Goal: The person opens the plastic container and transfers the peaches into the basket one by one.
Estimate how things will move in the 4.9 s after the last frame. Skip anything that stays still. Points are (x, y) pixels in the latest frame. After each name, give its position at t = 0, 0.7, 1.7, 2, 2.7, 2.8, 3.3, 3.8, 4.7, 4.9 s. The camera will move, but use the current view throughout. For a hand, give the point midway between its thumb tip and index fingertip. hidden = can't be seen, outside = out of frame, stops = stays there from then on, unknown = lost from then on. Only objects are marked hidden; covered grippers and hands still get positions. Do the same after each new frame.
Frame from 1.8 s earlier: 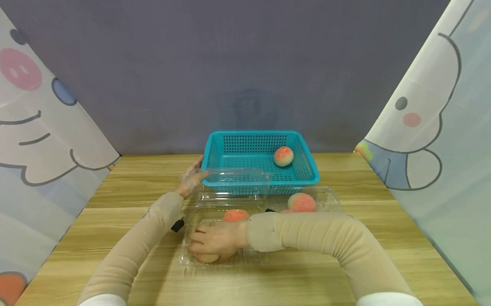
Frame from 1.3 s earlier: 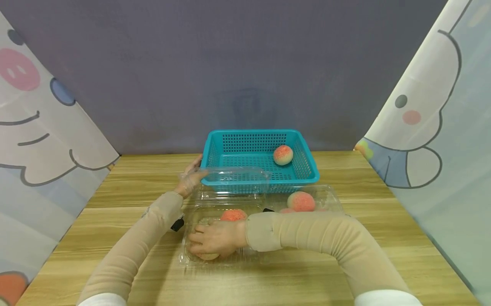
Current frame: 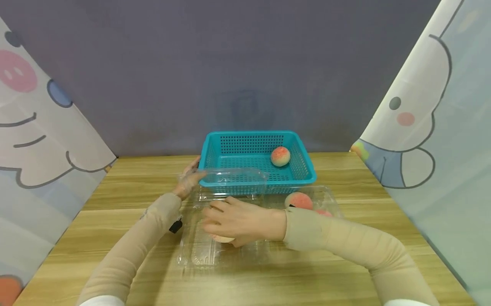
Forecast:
pale cream peach: (222, 230) (262, 224) (304, 194) (304, 180) (299, 160) (296, 161) (288, 165) (283, 168) (284, 172) (284, 172)
right hand: (216, 239) (255, 232) (300, 201) (301, 185) (292, 160) (288, 160) (281, 166) stops

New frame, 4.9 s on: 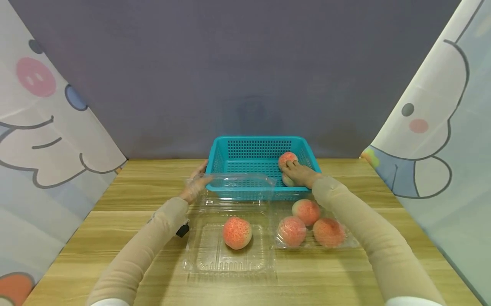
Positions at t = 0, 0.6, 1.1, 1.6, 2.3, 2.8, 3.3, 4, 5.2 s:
right hand: (287, 172) (286, 175) (283, 175) (282, 177) (283, 172) (286, 170) (290, 177) (289, 196) (242, 236)

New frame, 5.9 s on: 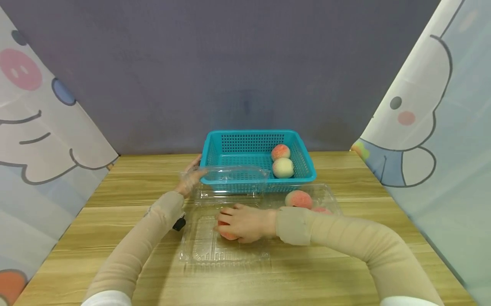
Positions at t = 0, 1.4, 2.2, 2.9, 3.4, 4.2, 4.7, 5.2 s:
red-orange peach: (230, 226) (233, 224) (242, 220) (270, 211) (286, 198) (295, 171) (279, 162) (271, 157)
right hand: (223, 240) (227, 236) (236, 230) (262, 216) (280, 204) (290, 172) (273, 162) (265, 160)

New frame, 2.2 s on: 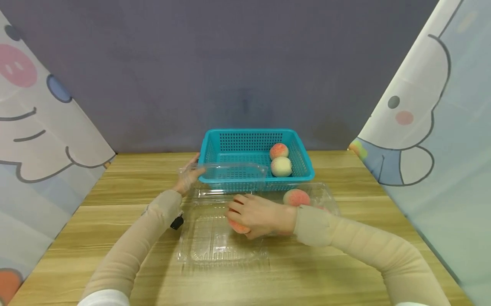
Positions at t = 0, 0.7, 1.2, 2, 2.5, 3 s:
red-orange peach: (240, 219) (268, 210) (284, 198) (293, 170) (277, 161) (269, 156)
right hand: (234, 229) (260, 215) (278, 203) (289, 171) (271, 161) (264, 159)

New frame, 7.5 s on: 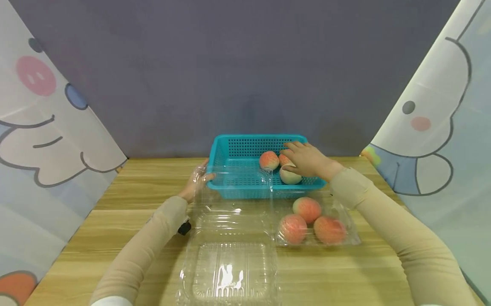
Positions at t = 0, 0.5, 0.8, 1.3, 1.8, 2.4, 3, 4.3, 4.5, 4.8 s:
left hand: (209, 167) (205, 165) (199, 168) (178, 160) (229, 196) (284, 232) (314, 233) (324, 239) stops
right hand: (283, 161) (291, 171) (301, 179) (325, 195) (351, 217) (352, 233) (346, 231) stops

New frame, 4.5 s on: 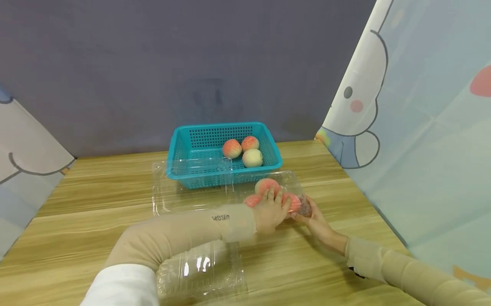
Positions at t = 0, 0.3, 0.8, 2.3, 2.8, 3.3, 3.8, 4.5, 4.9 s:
left hand: (285, 217) (283, 217) (267, 213) (280, 208) (296, 204) (298, 205) (300, 204) (299, 200) (298, 199)

